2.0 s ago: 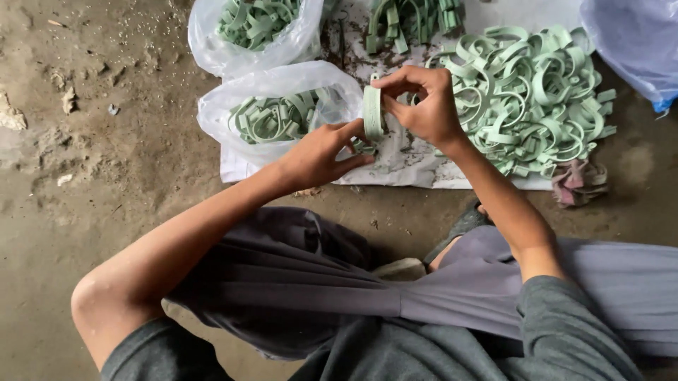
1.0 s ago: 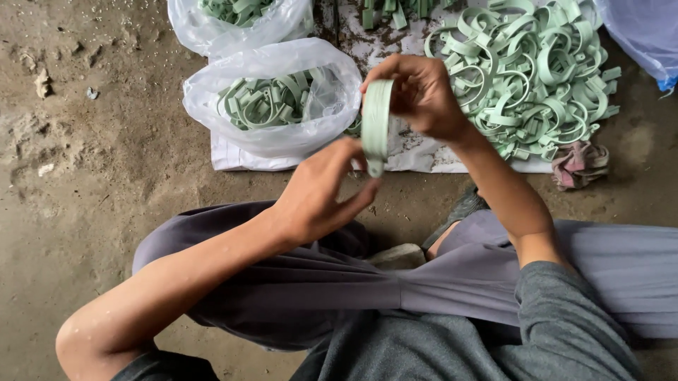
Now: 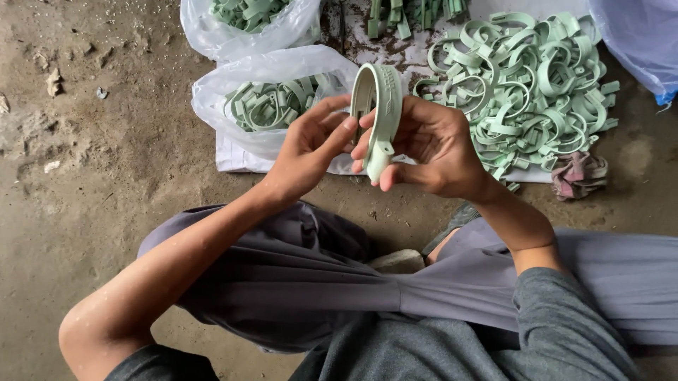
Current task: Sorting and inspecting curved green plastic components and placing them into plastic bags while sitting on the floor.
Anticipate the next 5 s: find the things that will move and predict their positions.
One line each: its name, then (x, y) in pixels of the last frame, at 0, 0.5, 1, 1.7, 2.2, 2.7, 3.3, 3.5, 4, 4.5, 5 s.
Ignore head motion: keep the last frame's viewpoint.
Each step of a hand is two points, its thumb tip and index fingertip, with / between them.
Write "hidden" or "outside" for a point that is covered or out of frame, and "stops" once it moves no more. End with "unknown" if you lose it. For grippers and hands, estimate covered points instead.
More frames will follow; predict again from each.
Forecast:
clear plastic bag of green clamps: (273, 103) (273, 103) (273, 103) (273, 103) (273, 103) (273, 103) (278, 101) (276, 107) (269, 98) (280, 104) (286, 108)
curved green plastic clamp: (383, 109) (390, 117) (348, 54) (343, 82) (295, 25) (283, 86) hidden hidden hidden hidden hidden
left hand: (355, 120)/(365, 92) (364, 138)/(377, 120) (363, 143)/(357, 117) (359, 137)/(356, 120) (281, 69)/(285, 75) (262, 95)/(235, 67) (279, 133)/(278, 116) (274, 177)/(283, 137) (270, 169)/(266, 156) (270, 180)/(265, 156) (300, 144)/(291, 124)
right hand: (376, 191)/(359, 127) (391, 187)/(370, 123) (381, 88)/(371, 64) (355, 114)/(347, 88) (319, 72)/(321, 54) (296, 104)/(295, 96) (341, 95)/(349, 67) (336, 109)/(330, 97) (335, 58)/(309, 41) (381, 56)/(375, 41) (422, 139)/(427, 128)

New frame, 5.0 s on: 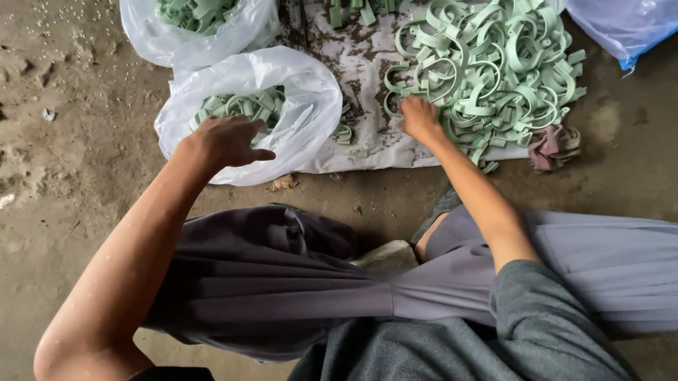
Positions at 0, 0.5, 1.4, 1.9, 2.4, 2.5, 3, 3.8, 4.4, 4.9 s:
curved green plastic clamp: (392, 104) (384, 53) (324, 147) hidden hidden hidden hidden hidden hidden hidden
curved green plastic clamp: hidden hidden hidden hidden hidden hidden hidden (382, 86) (385, 104) (359, 83)
left hand: (275, 153)/(263, 132) (289, 141)/(287, 112) (310, 119)/(314, 102) (259, 156)/(241, 133) (275, 161)/(268, 128) (285, 161)/(278, 129) (310, 163)/(303, 134) (326, 155)/(340, 99) (357, 178)/(352, 146) (285, 93)/(296, 72)
right hand: (399, 129)/(403, 117) (392, 81)/(395, 77) (333, 184)/(352, 176) (253, 22)/(256, 29) (399, 65)/(405, 66) (429, 93)/(427, 91) (463, 106)/(454, 98) (393, 55)/(389, 69) (401, 58)/(372, 49) (355, 191)/(341, 156)

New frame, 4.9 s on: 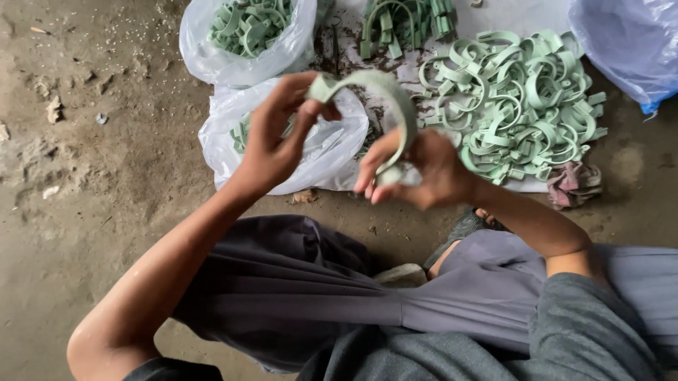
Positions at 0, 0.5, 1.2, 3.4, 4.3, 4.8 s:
curved green plastic clamp: (387, 101) (387, 152) (274, 156) hidden hidden hidden
curved green plastic clamp: hidden hidden hidden hidden (540, 90) (476, 78)
left hand: (320, 105)/(331, 89) (348, 126)/(370, 112) (221, 63)/(231, 42) (271, 222)/(270, 230) (466, 198)/(454, 197) (447, 169)/(431, 125)
right hand: (375, 200)/(365, 165) (370, 230)/(348, 198) (311, 139)/(280, 152) (591, 135)/(581, 125) (528, 99)/(533, 94) (488, 84)/(489, 88)

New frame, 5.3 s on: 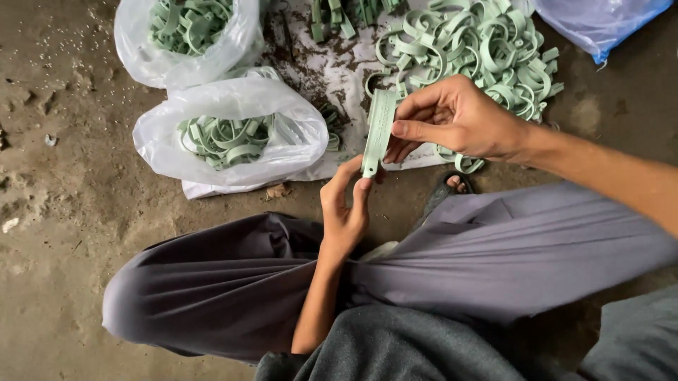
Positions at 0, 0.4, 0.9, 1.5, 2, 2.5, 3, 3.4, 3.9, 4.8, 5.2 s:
curved green plastic clamp: (378, 129) (385, 121) (374, 132) (394, 163) (273, 116) hidden hidden hidden hidden hidden hidden
curved green plastic clamp: hidden hidden hidden hidden hidden hidden hidden (423, 52) (362, 102) (328, 127) (320, 197)
left hand: (364, 174)/(378, 160) (384, 185)/(382, 166) (329, 180)/(328, 157) (389, 210)/(395, 196) (373, 190)/(370, 194) (363, 174)/(367, 178) (426, 184)/(413, 180) (417, 179)/(406, 171) (359, 173)/(312, 142) (340, 188)/(332, 167) (346, 192)/(333, 175)
right hand: (388, 131)/(386, 139) (397, 157)/(385, 134) (425, 114)/(392, 108) (411, 127)/(376, 131) (295, 121)/(284, 108) (321, 77)/(315, 79) (435, 73)/(448, 59) (428, 52)/(426, 41) (347, 75)/(331, 73) (327, 108)/(305, 100) (362, 211)/(346, 178)

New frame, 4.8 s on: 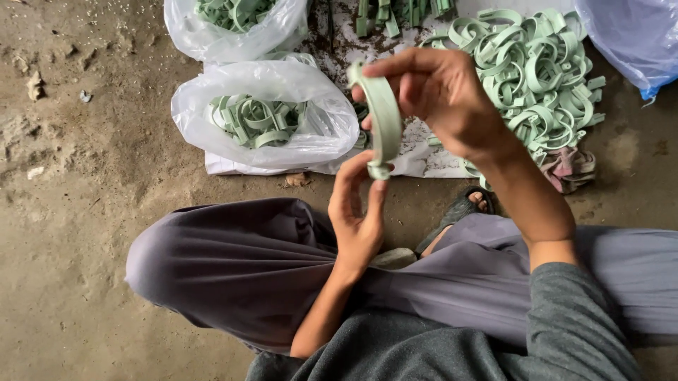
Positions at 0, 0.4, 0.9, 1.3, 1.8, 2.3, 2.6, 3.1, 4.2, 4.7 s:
curved green plastic clamp: (383, 116) (363, 185) (298, 107) hidden hidden hidden hidden hidden hidden hidden
curved green plastic clamp: (413, 88) (413, 88) (413, 88) (413, 88) (412, 88) (380, 51) (359, 110) (318, 137) (360, 148) (314, 120)
left hand: (381, 181)/(375, 159) (388, 185)/(376, 167) (409, 182)/(370, 145) (404, 174)/(388, 153) (431, 173)/(426, 163) (399, 159)/(372, 129) (364, 175)/(358, 145) (373, 170)/(356, 163) (379, 197)/(380, 182) (333, 163)/(334, 146)
right hand: (392, 95)/(367, 85) (408, 206)/(398, 169) (324, 110)/(305, 101) (286, 131)/(266, 126) (406, 105)/(411, 104) (384, 81)/(390, 81) (361, 141)/(366, 132) (347, 154)/(346, 135) (359, 113)/(347, 109) (326, 104)/(318, 88)

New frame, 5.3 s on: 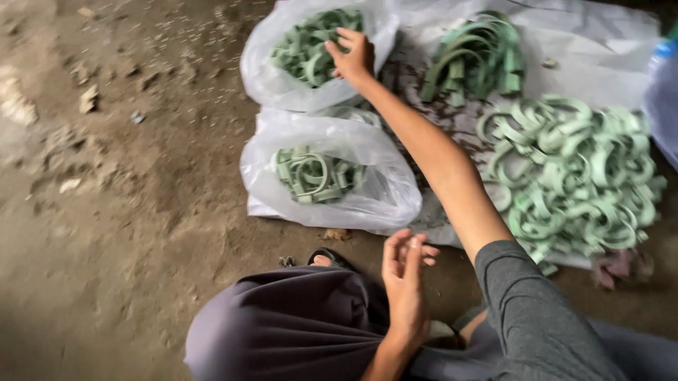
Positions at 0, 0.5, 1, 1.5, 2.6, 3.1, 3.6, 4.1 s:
curved green plastic clamp: hidden hidden (511, 200) (528, 219) (498, 280) (345, 87) hidden hidden
left hand: (415, 239)/(411, 232) (451, 266)/(450, 300) (515, 352)/(503, 350) (508, 284)/(495, 249) (505, 326)/(498, 300) (458, 273)/(438, 244) (447, 264)/(436, 245) (477, 277)/(471, 264)
right hand: (329, 42)/(338, 30) (510, 209)/(500, 204) (505, 211)/(508, 210) (542, 192)/(539, 193) (490, 249)/(486, 245) (364, 93)/(367, 93) (361, 55)/(361, 52) (478, 167)/(480, 166)

